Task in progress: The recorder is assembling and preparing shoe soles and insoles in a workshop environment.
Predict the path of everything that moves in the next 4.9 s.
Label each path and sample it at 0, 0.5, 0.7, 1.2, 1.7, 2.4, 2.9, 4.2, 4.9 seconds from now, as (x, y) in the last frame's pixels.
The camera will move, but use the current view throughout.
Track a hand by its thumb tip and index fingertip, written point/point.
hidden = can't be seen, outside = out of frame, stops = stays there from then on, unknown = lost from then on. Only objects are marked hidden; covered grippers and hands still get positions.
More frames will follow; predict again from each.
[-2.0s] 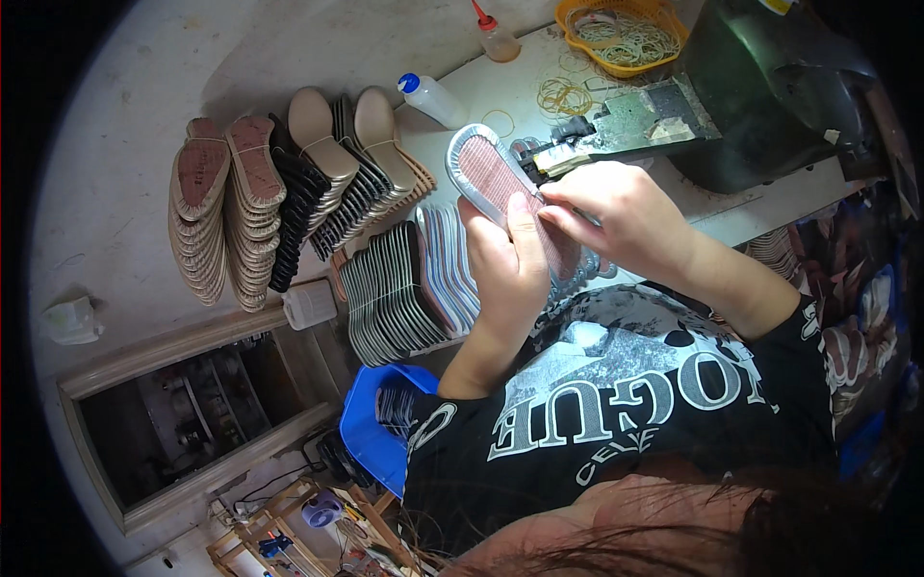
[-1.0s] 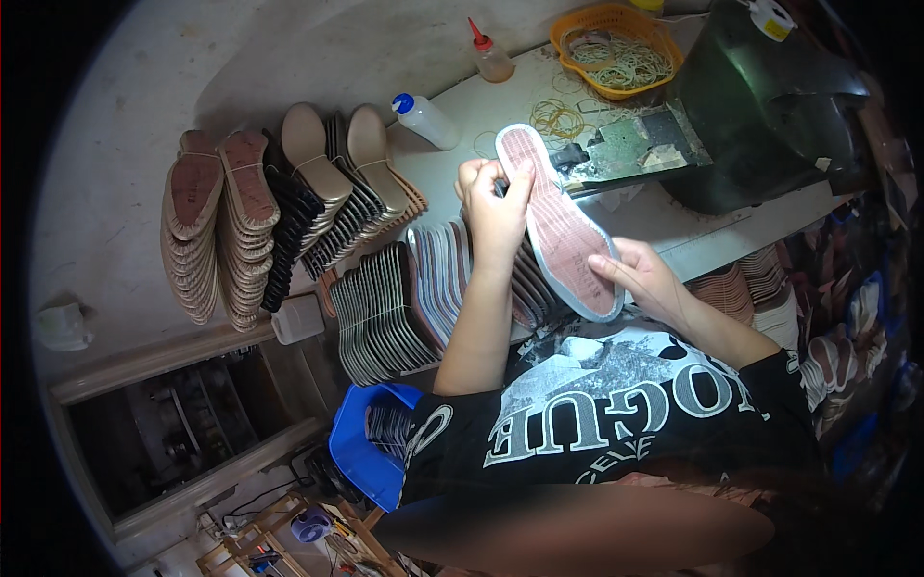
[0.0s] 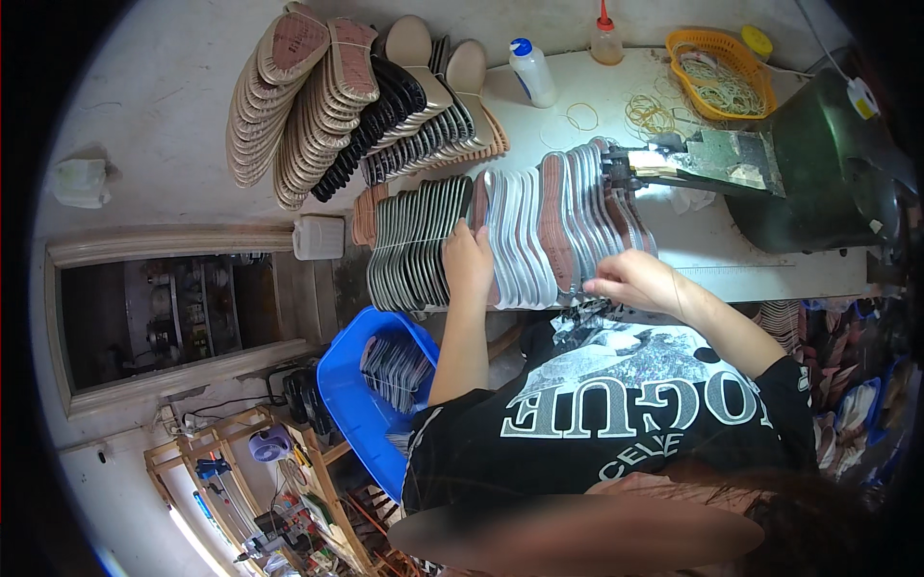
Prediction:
pink insole with white-silver trim: (481, 219) (497, 237) (504, 248) (652, 242) (739, 221) (703, 177) (713, 169) (702, 160) (739, 121)
left hand: (483, 233)/(467, 223) (501, 234)/(479, 221) (512, 247)/(479, 223) (579, 249)/(559, 208) (627, 194)/(624, 170) (623, 138)/(610, 131) (631, 134)/(609, 123) (628, 126)/(610, 118) (630, 112)/(599, 84)
right hand: (590, 291)/(607, 292) (596, 293)/(607, 290) (598, 295)/(608, 290) (615, 189)/(600, 191) (626, 235)/(608, 228) (627, 242)/(618, 246) (650, 226)/(633, 232) (655, 212)/(639, 209) (643, 212)/(623, 218)

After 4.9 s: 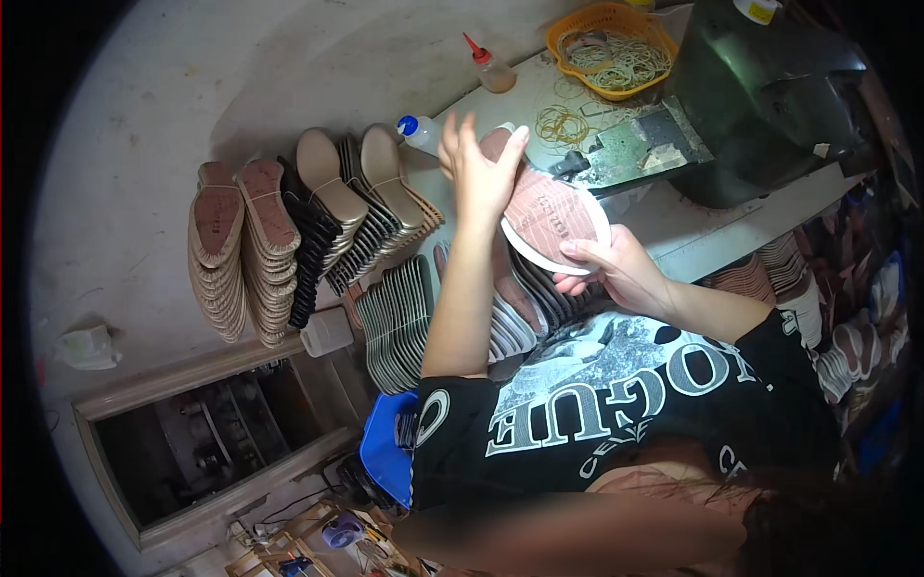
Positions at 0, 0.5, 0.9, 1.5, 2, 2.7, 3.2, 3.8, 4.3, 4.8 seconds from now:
pink insole with white-silver trim: (537, 205) (521, 198) (509, 216) (534, 257) (565, 244) (542, 192) (532, 191) (526, 196) (520, 197) (496, 246)
left hand: (529, 143)/(493, 125) (530, 195)/(508, 178) (524, 202)/(504, 195) (534, 193)/(522, 222) (540, 204)/(535, 224) (507, 151)/(490, 183) (534, 195)/(526, 172) (533, 195)/(522, 187) (532, 192)/(521, 189) (539, 209)/(523, 222)
right hand: (569, 244)/(555, 254) (558, 213)/(541, 223) (558, 201)/(544, 222) (555, 210)/(547, 220) (565, 233)/(562, 238) (571, 246)/(567, 261) (553, 208)/(540, 230) (557, 204)/(541, 220) (557, 205)/(542, 226) (560, 196)/(544, 219)

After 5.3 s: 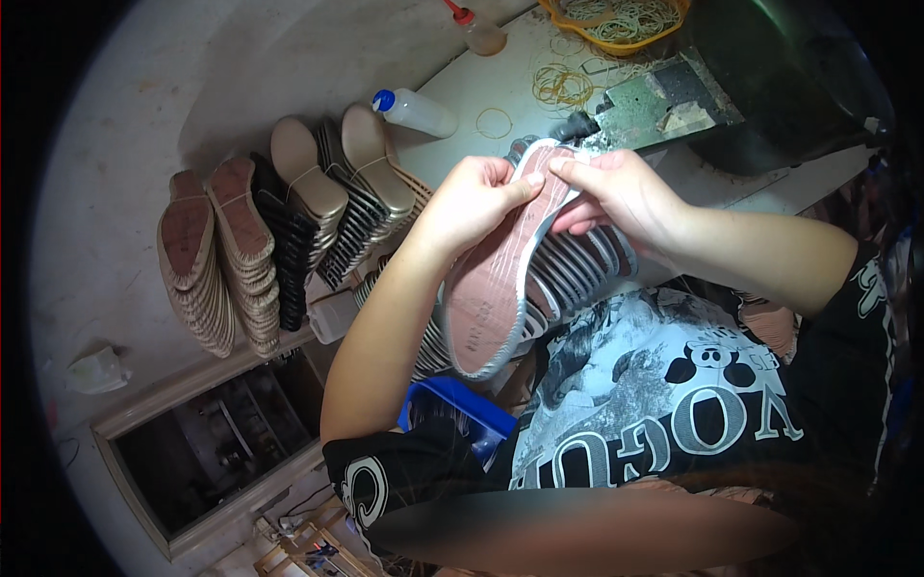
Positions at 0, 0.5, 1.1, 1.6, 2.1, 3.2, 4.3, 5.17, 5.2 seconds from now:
pink insole with white-silver trim: (505, 252) (545, 276) (596, 249) (561, 200) (486, 261) (510, 285) (493, 271) (474, 278) (474, 280)
left hand: (540, 183)/(529, 201) (541, 175)/(541, 194) (547, 158)/(554, 194) (536, 130)/(521, 180) (495, 188)/(504, 171) (526, 241)/(527, 232) (533, 234)/(524, 222) (518, 236)/(507, 223) (514, 237)/(504, 223)
right hand: (556, 163)/(545, 186) (554, 155)/(546, 179) (564, 159)/(558, 177) (614, 198)/(606, 220) (542, 289)/(558, 294) (583, 245)/(585, 236) (579, 248)/(579, 236) (567, 248)/(573, 238) (566, 247)/(573, 237)

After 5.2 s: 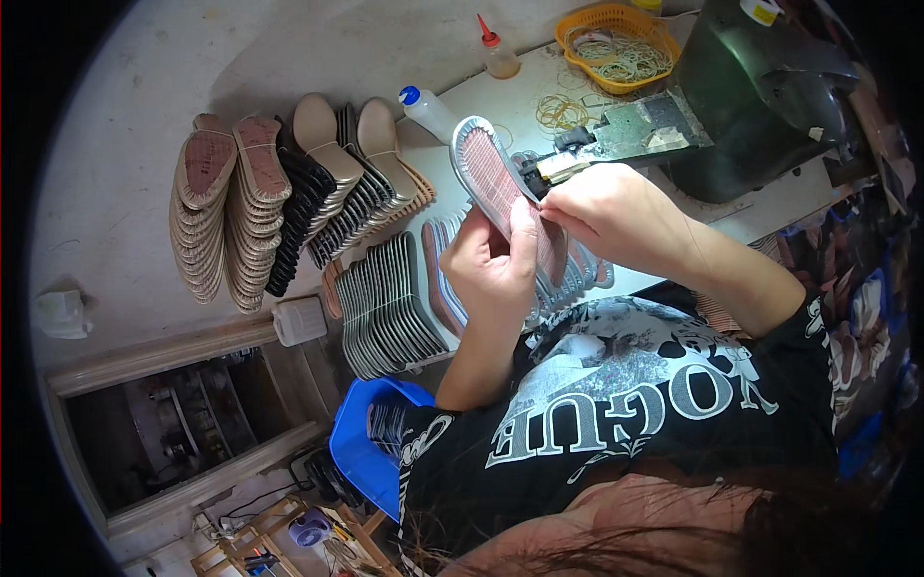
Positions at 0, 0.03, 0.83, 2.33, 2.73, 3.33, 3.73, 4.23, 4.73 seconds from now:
pink insole with white-silver trim: (511, 199) (511, 200) (529, 208) (528, 262) (512, 243) (484, 235) stops
pink insole with white-silver trim: hidden hidden hidden hidden hidden (486, 277) (479, 289) (522, 276) (546, 232)
left hand: (526, 207)/(517, 197) (523, 207)/(514, 197) (504, 171)/(505, 169) (449, 331)/(401, 307) outside (449, 549)/(431, 528) (452, 502)/(419, 484) (497, 259)/(502, 237) (551, 227)/(533, 211)
right hand: (563, 227)/(569, 219) (562, 226)/(569, 218) (578, 259)/(566, 268) (569, 309)/(593, 308) (545, 266)/(563, 253) (492, 312)/(502, 308) (480, 287)/(490, 287) (580, 311)/(588, 312) (575, 264)/(587, 274)

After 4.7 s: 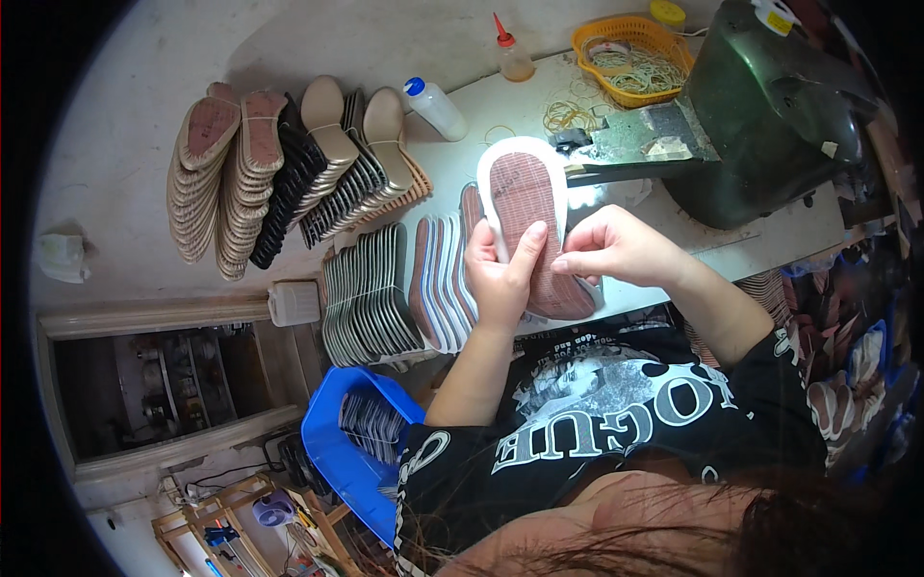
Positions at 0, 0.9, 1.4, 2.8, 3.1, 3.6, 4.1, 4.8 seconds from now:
pink insole with white-silver trim: (534, 234) (545, 182) (530, 183) (510, 217) (539, 232) (554, 214) (546, 181) (532, 167)
left hand: (538, 227)/(523, 210) (544, 133)/(523, 128) (530, 118)/(516, 98) (520, 172)/(503, 189) (531, 163)/(527, 193) (538, 187)/(515, 204) (514, 136)/(474, 145) (535, 165)/(528, 138)
right hand: (558, 268)/(572, 281) (583, 245)/(575, 252) (553, 224)/(536, 224) (559, 168)/(540, 193) (545, 206)/(532, 210) (570, 274)/(559, 267) (575, 219)/(565, 227) (553, 192)/(531, 201)

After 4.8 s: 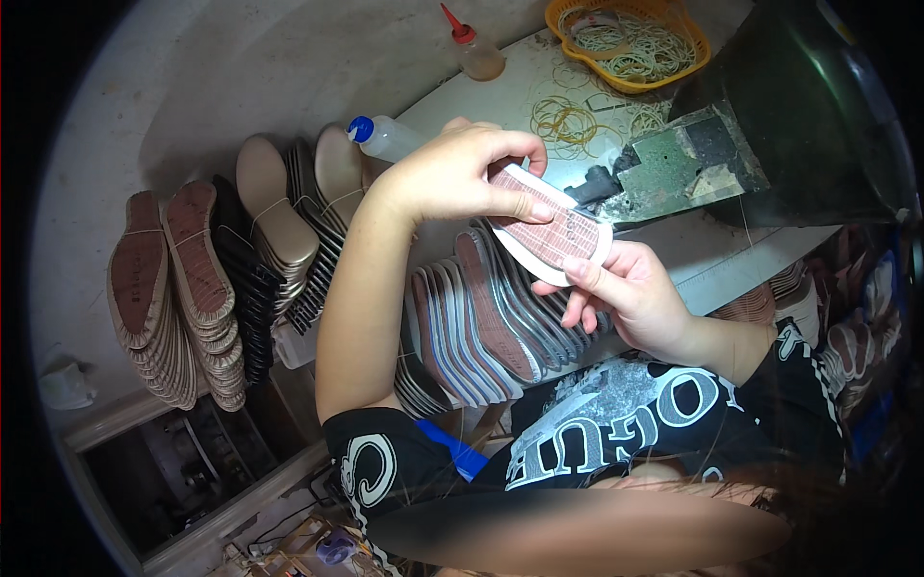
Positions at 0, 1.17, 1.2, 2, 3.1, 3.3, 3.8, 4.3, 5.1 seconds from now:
pink insole with white-silver trim: (537, 216) (541, 316) (540, 318) (577, 242) (538, 376) (532, 376) (566, 403) (564, 388) (609, 358)
left hand: (543, 220)/(525, 176) (556, 245)/(550, 269) (556, 244)/(550, 269) (535, 162)/(504, 217) (553, 387)/(551, 374) (540, 381)/(549, 371) (521, 386)/(567, 376) (521, 363)/(552, 325) (603, 357)/(602, 332)
right hand: (574, 262)/(546, 270) (573, 227)/(555, 253) (572, 225)/(555, 250) (612, 274)/(592, 271) (590, 375)/(595, 370) (579, 384)/(590, 376) (608, 437)/(610, 431) (604, 450)/(610, 429) (624, 378)/(633, 351)

